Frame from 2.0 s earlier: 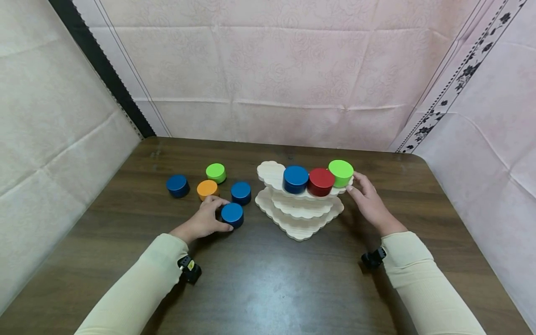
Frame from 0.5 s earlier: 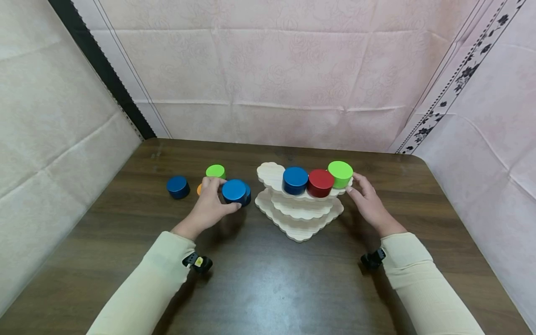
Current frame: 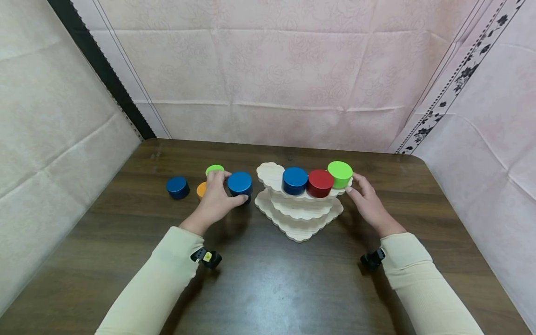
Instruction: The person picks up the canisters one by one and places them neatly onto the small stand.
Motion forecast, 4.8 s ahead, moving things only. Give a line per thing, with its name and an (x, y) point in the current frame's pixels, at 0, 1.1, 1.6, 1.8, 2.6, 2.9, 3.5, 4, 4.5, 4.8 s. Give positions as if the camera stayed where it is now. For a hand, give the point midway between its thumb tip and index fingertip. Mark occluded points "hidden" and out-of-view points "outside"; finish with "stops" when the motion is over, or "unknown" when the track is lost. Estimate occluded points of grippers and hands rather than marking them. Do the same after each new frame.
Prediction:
blue round canister: (240, 183) (262, 173) (268, 172) stops
left hand: (237, 187) (259, 175) (265, 173) (267, 173) (267, 172) (263, 174) (238, 173) (211, 172) (193, 173) (185, 174)

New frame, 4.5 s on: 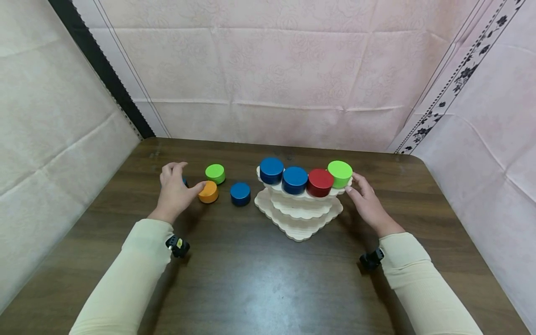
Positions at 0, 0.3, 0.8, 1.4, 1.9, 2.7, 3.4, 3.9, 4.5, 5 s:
blue round canister: (177, 186) (177, 186) (177, 186) (177, 186) (176, 185) (176, 185) (173, 184) (180, 177) (197, 169) (215, 174)
left hand: (193, 173) (185, 173) (175, 176) (173, 183) (172, 187) (174, 187) (172, 185) (178, 176) (195, 169) (213, 176)

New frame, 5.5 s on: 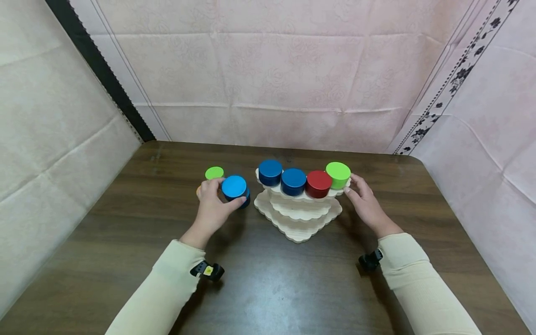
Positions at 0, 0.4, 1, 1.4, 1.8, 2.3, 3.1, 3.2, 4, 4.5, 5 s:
blue round canister: (234, 188) (253, 198) (265, 203) (271, 203) (274, 201) (277, 201) stops
left hand: (234, 190) (252, 200) (264, 206) (270, 204) (273, 203) (276, 202) (258, 202) (254, 201) (212, 188) (203, 186) (201, 191)

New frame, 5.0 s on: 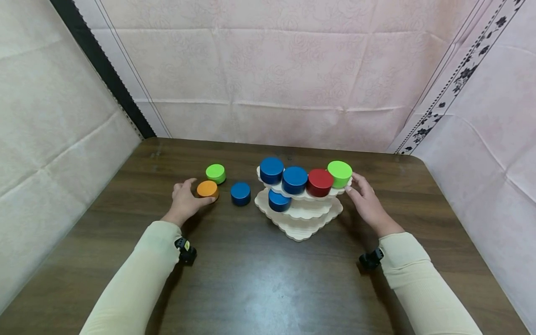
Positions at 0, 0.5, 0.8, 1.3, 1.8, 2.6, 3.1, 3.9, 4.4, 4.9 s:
orange round canister: (208, 190) (207, 190) (207, 190) (205, 191) (211, 188) (237, 196) (261, 211) (293, 223) (301, 220) (308, 217)
left hand: (202, 189) (203, 191) (205, 192) (202, 192) (208, 189) (236, 200) (261, 215) (292, 225) (300, 222) (307, 218)

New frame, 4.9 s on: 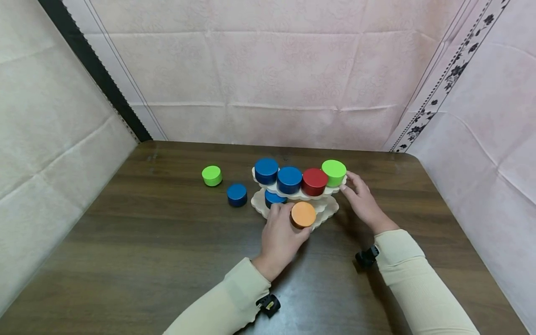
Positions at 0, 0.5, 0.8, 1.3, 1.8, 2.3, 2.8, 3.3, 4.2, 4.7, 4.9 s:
orange round canister: (303, 216) (307, 215) (308, 214) (308, 210) (308, 206) stops
left hand: (302, 218) (305, 216) (306, 215) (306, 213) (305, 209) (303, 210) (298, 209) (277, 201) (242, 190) (237, 188) (235, 189)

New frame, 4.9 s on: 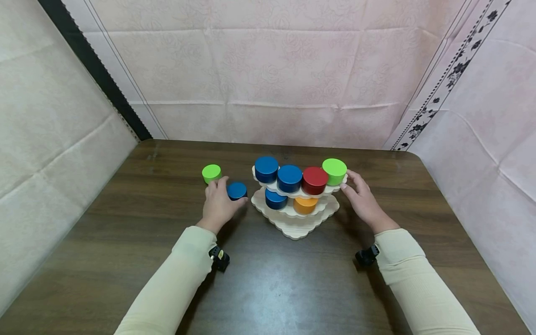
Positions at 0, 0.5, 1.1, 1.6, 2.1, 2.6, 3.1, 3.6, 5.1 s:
blue round canister: (237, 192) (237, 192) (237, 191) (238, 191) (241, 192) (251, 195) (257, 198) (261, 201) (265, 205)
left hand: (235, 188) (234, 191) (234, 192) (236, 193) (239, 193) (249, 197) (256, 199) (262, 202) (247, 197)

